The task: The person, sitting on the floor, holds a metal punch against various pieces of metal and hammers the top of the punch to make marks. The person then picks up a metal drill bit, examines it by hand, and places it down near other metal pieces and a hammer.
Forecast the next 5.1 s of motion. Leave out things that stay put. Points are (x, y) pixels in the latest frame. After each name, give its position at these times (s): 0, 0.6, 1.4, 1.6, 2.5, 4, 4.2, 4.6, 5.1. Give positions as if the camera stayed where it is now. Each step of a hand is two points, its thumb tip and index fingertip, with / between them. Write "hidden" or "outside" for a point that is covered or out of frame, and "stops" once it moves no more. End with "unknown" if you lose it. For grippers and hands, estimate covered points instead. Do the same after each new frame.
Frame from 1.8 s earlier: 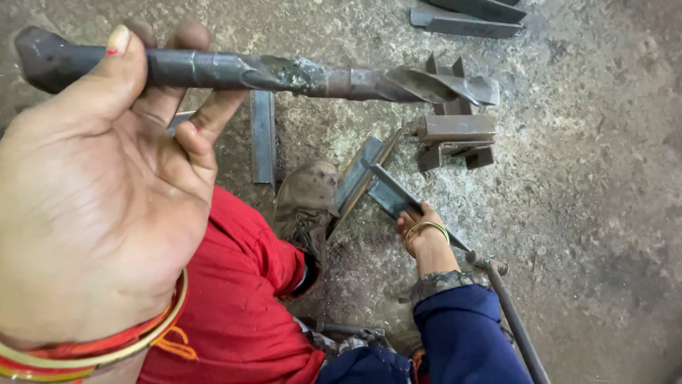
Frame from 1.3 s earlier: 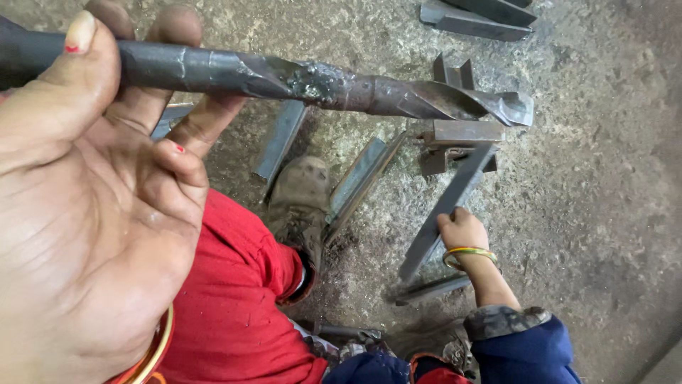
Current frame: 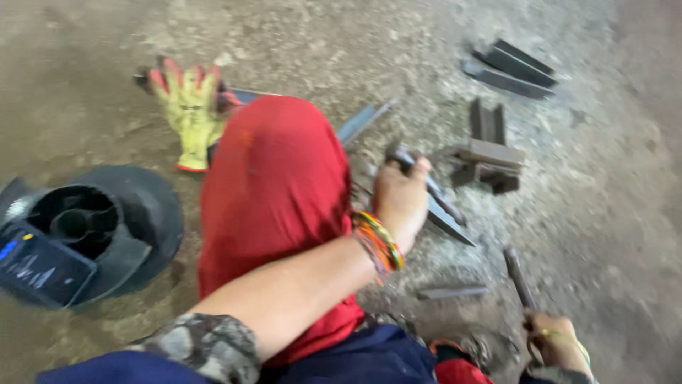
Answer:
large twist drill bit: (428, 186) (454, 205) (454, 220) (456, 222) (452, 221) (467, 225) (468, 226) (472, 223) (475, 226)
steel-handled hammer: (530, 304) outside outside outside (458, 294) (468, 291) (461, 298) (454, 289) (460, 289)
left hand: (426, 161)/(424, 167) (454, 194)/(449, 193) (456, 215)/(453, 211) (461, 219)/(457, 215) (454, 222)/(452, 218) (471, 224)/(468, 219) (474, 226)/(470, 222) (475, 225)/(471, 220) (480, 228)/(477, 222)
right hand: (525, 310)/(528, 322) outside (613, 365)/(604, 363) (596, 355)/(594, 357) (493, 289)/(510, 276) (503, 284)/(520, 280) (492, 288)/(507, 290) (493, 289)/(511, 278) (503, 291)/(523, 283)

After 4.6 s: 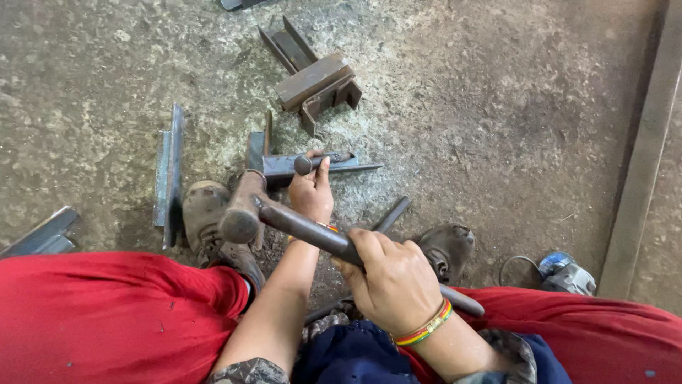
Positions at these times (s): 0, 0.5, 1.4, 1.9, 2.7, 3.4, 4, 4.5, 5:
large twist drill bit: (325, 160) (330, 160) (304, 154) (289, 171) (317, 218) (299, 225) (317, 236) (340, 251) (357, 252)
steel-handled hammer: (343, 247) (349, 239) (383, 214) (437, 243) (426, 257) (425, 251) (413, 240) (422, 235) (432, 243)
left hand: (327, 160)/(323, 155) (335, 159)/(331, 152) (304, 150)/(306, 150) (260, 148)/(273, 156) (302, 167)/(311, 179) (300, 179)/(297, 194) (333, 197)/(330, 203) (356, 236)/(344, 230) (373, 239)/(361, 235)
right hand: (341, 264)/(353, 235) (352, 257)/(367, 230) (374, 223)/(393, 226) (433, 205)/(432, 213) (418, 222)/(419, 231) (417, 219)/(417, 228) (423, 205)/(415, 214) (415, 203)/(408, 213) (394, 216)/(388, 225)

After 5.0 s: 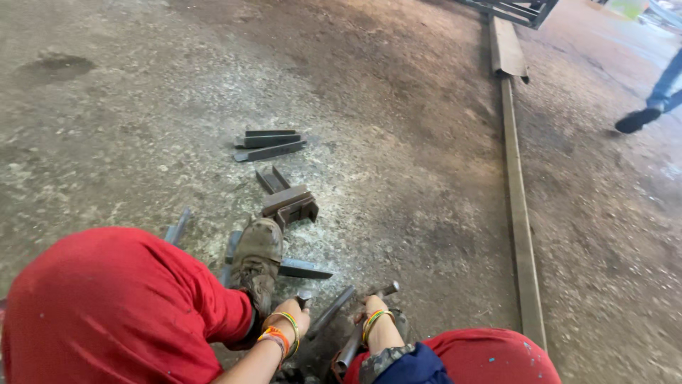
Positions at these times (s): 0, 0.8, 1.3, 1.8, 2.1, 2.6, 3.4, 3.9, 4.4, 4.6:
large twist drill bit: (296, 322) (279, 292) (268, 274) (267, 266) (269, 264) (275, 265) (274, 270) (264, 261) (260, 261) (272, 263)
steel-handled hammer: (360, 325) (357, 316) (349, 343) (349, 342) (346, 337) (339, 317) (271, 300) (327, 298) (360, 305) (354, 305)
left hand: (309, 309)/(301, 309) (312, 284)/(300, 299) (266, 267)/(262, 269) (268, 262)/(265, 258) (270, 262)/(266, 258) (276, 264)/(274, 258) (272, 272)/(277, 261) (265, 257)/(263, 257) (256, 257)/(256, 255) (264, 261)/(265, 257)
right hand: (330, 302)/(325, 310) (355, 306)/(353, 318) (345, 306)/(345, 312) (344, 303)/(344, 310) (340, 300)/(341, 305) (325, 288)/(329, 297) (265, 296)/(277, 286) (322, 290)/(319, 301) (357, 275)/(356, 283) (353, 275)/(353, 283)

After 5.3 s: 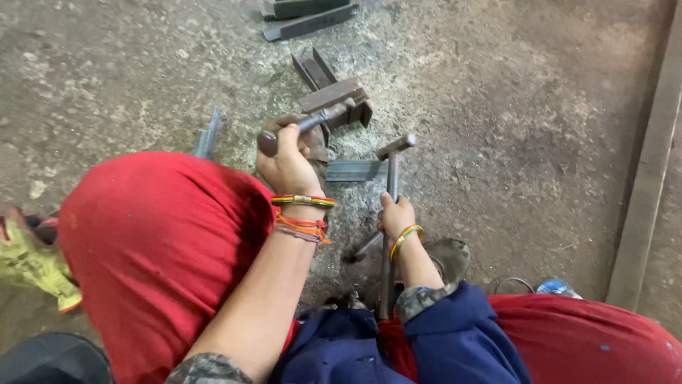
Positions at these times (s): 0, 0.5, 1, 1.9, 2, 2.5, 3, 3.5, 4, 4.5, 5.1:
large twist drill bit: (309, 124) (268, 157) (137, 41) (145, 54) (144, 57) (154, 66) (169, 80) (178, 67) (197, 70) (341, 120) (336, 153)
steel-handled hammer: (390, 224) (376, 205) (407, 220) (381, 196) (381, 196) (381, 196) (386, 214) (406, 213) (403, 218) stops
blue-grey angle iron piece: (341, 171) (341, 171) (341, 171) (302, 153) (303, 150) (302, 155) (331, 172) stops
left hand: (291, 128)/(291, 122) (215, 176)/(218, 155) (33, 69)/(59, 47) (55, 63)/(80, 58) (54, 64)/(79, 59) (70, 69)/(91, 66) (93, 65)/(112, 64) (104, 42)/(126, 44) (77, 25)/(126, 35) (338, 101)/(340, 106) (333, 141)/(330, 146)
right hand: (384, 194)/(385, 202) (366, 200)/(375, 206) (397, 210)/(414, 205) (326, 186)/(323, 178) (326, 184)/(324, 178) (350, 195)/(367, 182) (369, 225)/(388, 232) (400, 210)/(395, 219) (391, 211)/(394, 219) (387, 220)/(389, 230) (390, 219)/(393, 227)

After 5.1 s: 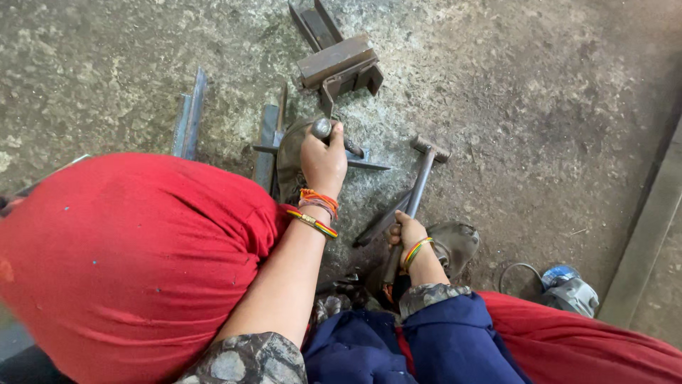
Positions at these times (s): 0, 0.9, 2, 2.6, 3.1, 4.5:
steel-handled hammer: (410, 211) (462, 131) (404, 164) (414, 149) (407, 139) (427, 165)
left hand: (338, 125)/(334, 129) (346, 124)/(339, 129) (344, 123)/(340, 123) (347, 124)/(342, 124) (345, 126)/(343, 123) (353, 129)/(348, 129)
right hand: (397, 211)/(399, 220) (436, 172)/(438, 173) (384, 170)/(412, 168) (400, 169)/(430, 170) (394, 166)/(428, 168) (408, 173)/(441, 185)

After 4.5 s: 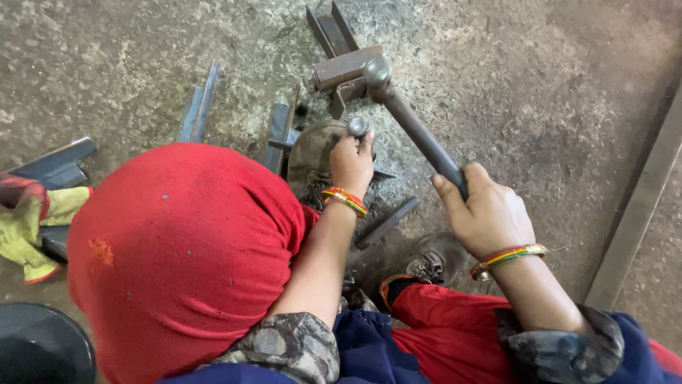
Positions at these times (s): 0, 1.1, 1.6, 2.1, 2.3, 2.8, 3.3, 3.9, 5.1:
steel-handled hammer: (453, 173) (443, 176) (461, 163) (455, 172) (438, 196) (487, 158) (479, 172) (477, 171) (445, 193)
left hand: (370, 135)/(363, 134) (378, 138)/(368, 142) (367, 134)/(358, 135) (369, 135)/(361, 139) (370, 145)/(362, 149) (367, 132)/(357, 131) (370, 134)/(360, 133) (368, 133)/(358, 131) (372, 134)/(363, 130)
right hand: (436, 179)/(463, 193) (432, 186)/(459, 188) (452, 180)/(475, 180) (443, 187)/(466, 189) (419, 198)/(446, 204) (474, 172)/(493, 188) (467, 178)/(483, 189) (467, 182)/(483, 194) (433, 196)/(458, 202)

